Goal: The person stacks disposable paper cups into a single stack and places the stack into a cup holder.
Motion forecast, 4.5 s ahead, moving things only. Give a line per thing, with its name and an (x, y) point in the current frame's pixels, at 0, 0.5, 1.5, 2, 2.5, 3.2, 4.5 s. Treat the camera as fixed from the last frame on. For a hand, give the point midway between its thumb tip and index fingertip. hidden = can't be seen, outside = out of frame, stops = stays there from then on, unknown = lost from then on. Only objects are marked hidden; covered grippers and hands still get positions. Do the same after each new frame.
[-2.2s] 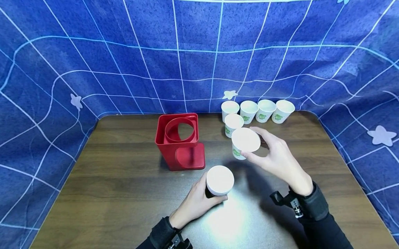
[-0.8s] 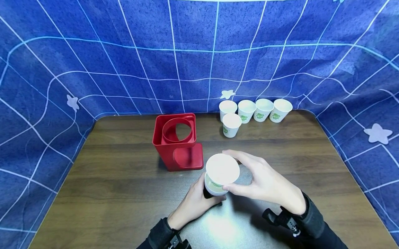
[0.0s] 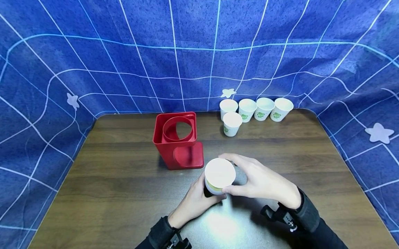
right hand: (216, 173) (216, 175) (215, 178) (215, 179) (214, 179) (216, 178) (245, 141)

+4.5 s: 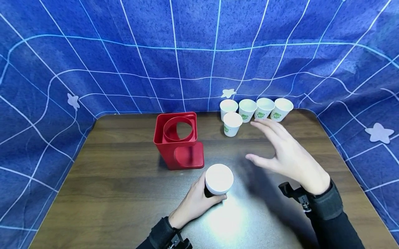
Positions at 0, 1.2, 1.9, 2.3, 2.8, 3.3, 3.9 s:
right hand: (245, 141) (241, 119) (230, 120) (229, 118) (228, 118) (228, 120) (229, 125)

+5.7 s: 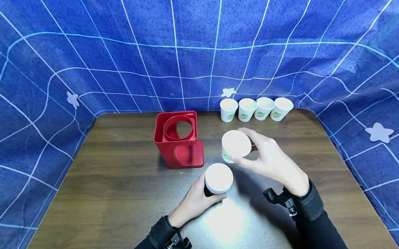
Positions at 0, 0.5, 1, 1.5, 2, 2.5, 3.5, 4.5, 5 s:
white paper cup with green logo: (236, 146) (236, 149) (237, 154) (226, 167) (222, 172) (221, 172) (219, 176) stops
right hand: (232, 145) (233, 148) (234, 153) (223, 164) (218, 170) (216, 171) (214, 177) stops

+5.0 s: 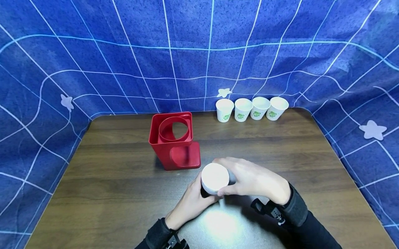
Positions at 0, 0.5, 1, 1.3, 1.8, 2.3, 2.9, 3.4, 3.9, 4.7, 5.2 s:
white paper cup with green logo: (277, 108) (277, 108) (277, 108) (277, 108) (277, 108) (277, 108) (279, 110) (279, 116) (268, 123) (238, 147) (224, 165)
right hand: (210, 178) (221, 157) (250, 122) (264, 111) (276, 101) (279, 101) (278, 105) (278, 113) (266, 122) (237, 148) (223, 164)

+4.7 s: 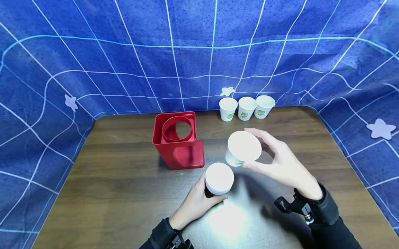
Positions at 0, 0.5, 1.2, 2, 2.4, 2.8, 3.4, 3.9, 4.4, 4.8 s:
white paper cup with green logo: (243, 148) (228, 166) (222, 172) (221, 175) stops
right hand: (241, 148) (227, 165) (220, 169) (217, 173) (217, 174) (216, 175) (215, 177) (215, 178) (223, 171) (237, 144)

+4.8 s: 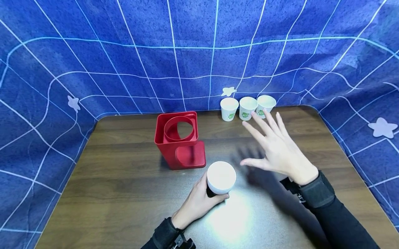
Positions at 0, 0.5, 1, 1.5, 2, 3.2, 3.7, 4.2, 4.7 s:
white paper cup with green logo: (266, 105) (266, 105) (266, 105) (266, 105) (267, 107) (260, 123) (249, 135) (232, 154) (224, 164)
right hand: (239, 143) (250, 118) (256, 105) (263, 100) (264, 102) (259, 120) (246, 135) (230, 154) (221, 164)

